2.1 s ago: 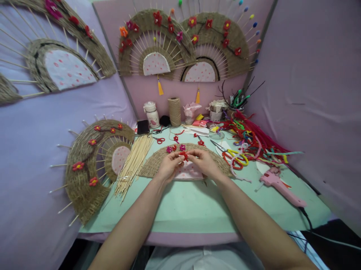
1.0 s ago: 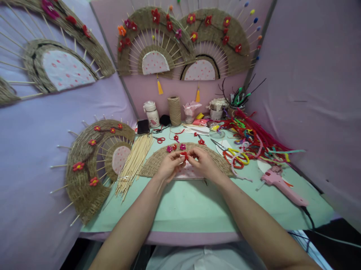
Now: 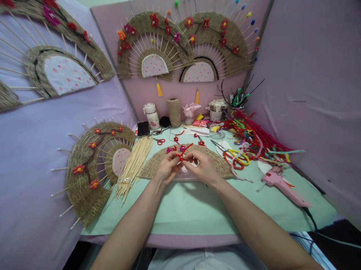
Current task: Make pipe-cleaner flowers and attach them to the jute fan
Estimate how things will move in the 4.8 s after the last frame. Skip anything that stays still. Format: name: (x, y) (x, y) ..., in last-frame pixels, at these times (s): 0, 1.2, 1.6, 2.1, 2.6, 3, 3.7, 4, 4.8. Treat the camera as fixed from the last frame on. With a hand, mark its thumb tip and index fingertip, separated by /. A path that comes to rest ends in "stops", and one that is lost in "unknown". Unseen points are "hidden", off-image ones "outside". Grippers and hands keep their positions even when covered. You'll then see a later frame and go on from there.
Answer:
red pipe-cleaner flower: (181, 157) (185, 166) (181, 161) (174, 160) (179, 164) (181, 163) (180, 162) (181, 161) (185, 162)
left hand: (181, 157)/(179, 156) (187, 166)/(182, 164) (182, 161)/(178, 159) (177, 160)/(173, 160) (180, 162)/(178, 162) (183, 162)/(180, 162) (179, 161)/(178, 160) (181, 160)/(181, 159) (186, 161)/(185, 161)
right hand: (185, 160)/(185, 161) (188, 160)/(192, 167) (188, 159)/(186, 160) (183, 166)/(183, 172) (191, 156)/(192, 151) (186, 160)/(187, 163) (185, 164)/(184, 167) (185, 162)/(183, 163) (187, 160)/(188, 165)

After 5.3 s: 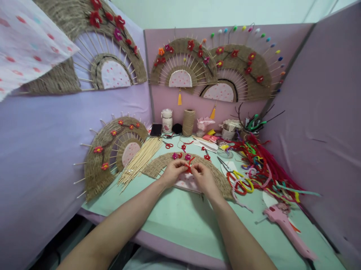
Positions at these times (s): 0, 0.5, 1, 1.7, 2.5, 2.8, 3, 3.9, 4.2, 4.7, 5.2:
right hand: (191, 168)/(191, 171) (189, 170)/(190, 173) (189, 166)/(188, 170) (191, 167)/(188, 158) (191, 166)/(189, 168) (192, 166)/(190, 168) (191, 168)/(191, 173) (192, 167)/(192, 170) (192, 169)/(192, 175) (193, 166)/(190, 163) (193, 168)/(195, 175)

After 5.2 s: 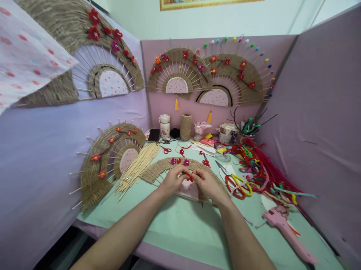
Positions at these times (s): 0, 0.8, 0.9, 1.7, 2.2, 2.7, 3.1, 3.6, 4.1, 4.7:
red pipe-cleaner flower: (191, 178) (194, 166) (193, 167) (192, 170) (195, 170) (194, 172) (188, 167) stops
left hand: (189, 175)/(190, 177) (194, 167)/(192, 167) (194, 168)/(191, 167) (193, 171)/(191, 169) (191, 171)/(192, 166) (192, 175)/(196, 173) (188, 170)/(191, 171) (189, 172)/(192, 174) (187, 167)/(190, 169) (188, 168)/(190, 174)
right hand: (191, 174)/(193, 180) (195, 167)/(195, 169) (194, 167)/(194, 170) (194, 170)/(193, 169) (198, 168)/(197, 168) (197, 170)/(196, 171) (193, 170)/(190, 169) (193, 171)/(189, 171) (197, 169)/(192, 166) (194, 171)/(190, 168)

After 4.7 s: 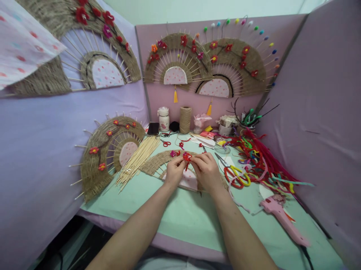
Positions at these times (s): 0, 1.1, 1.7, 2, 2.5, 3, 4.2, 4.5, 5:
red pipe-cleaner flower: (187, 157) (187, 158) (190, 163) (192, 164) (193, 166) (195, 170) (193, 161) (192, 162) (189, 160)
left hand: (187, 160)/(188, 165) (189, 158)/(190, 161) (192, 162)/(192, 167) (194, 164)/(195, 167) (196, 166)/(195, 170) (197, 170)/(195, 174) (191, 163)/(194, 164) (191, 164)/(195, 166) (188, 163)/(189, 168)
right hand: (192, 162)/(188, 160) (196, 158)/(193, 158) (195, 162)/(195, 166) (198, 162)/(194, 161) (197, 165)/(194, 165) (199, 165)/(194, 164) (199, 159)/(195, 159) (196, 162)/(191, 161) (193, 163)/(190, 163)

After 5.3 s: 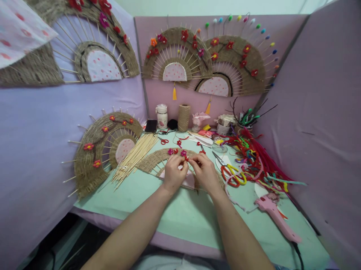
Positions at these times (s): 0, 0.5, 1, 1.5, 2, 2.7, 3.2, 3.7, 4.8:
left hand: (185, 161)/(186, 166) (186, 163)/(187, 168) (186, 158)/(189, 158) (188, 161)/(192, 162) (189, 164)/(193, 168) (190, 159)/(193, 159) (190, 160)/(193, 160) (188, 160)/(191, 161) (187, 158)/(189, 157)
right hand: (191, 160)/(190, 163) (192, 162)/(189, 166) (195, 158)/(192, 158) (191, 162)/(186, 160) (192, 165)/(190, 166) (200, 156)/(197, 155) (196, 159)/(194, 160) (194, 159)/(196, 166) (196, 157)/(193, 154)

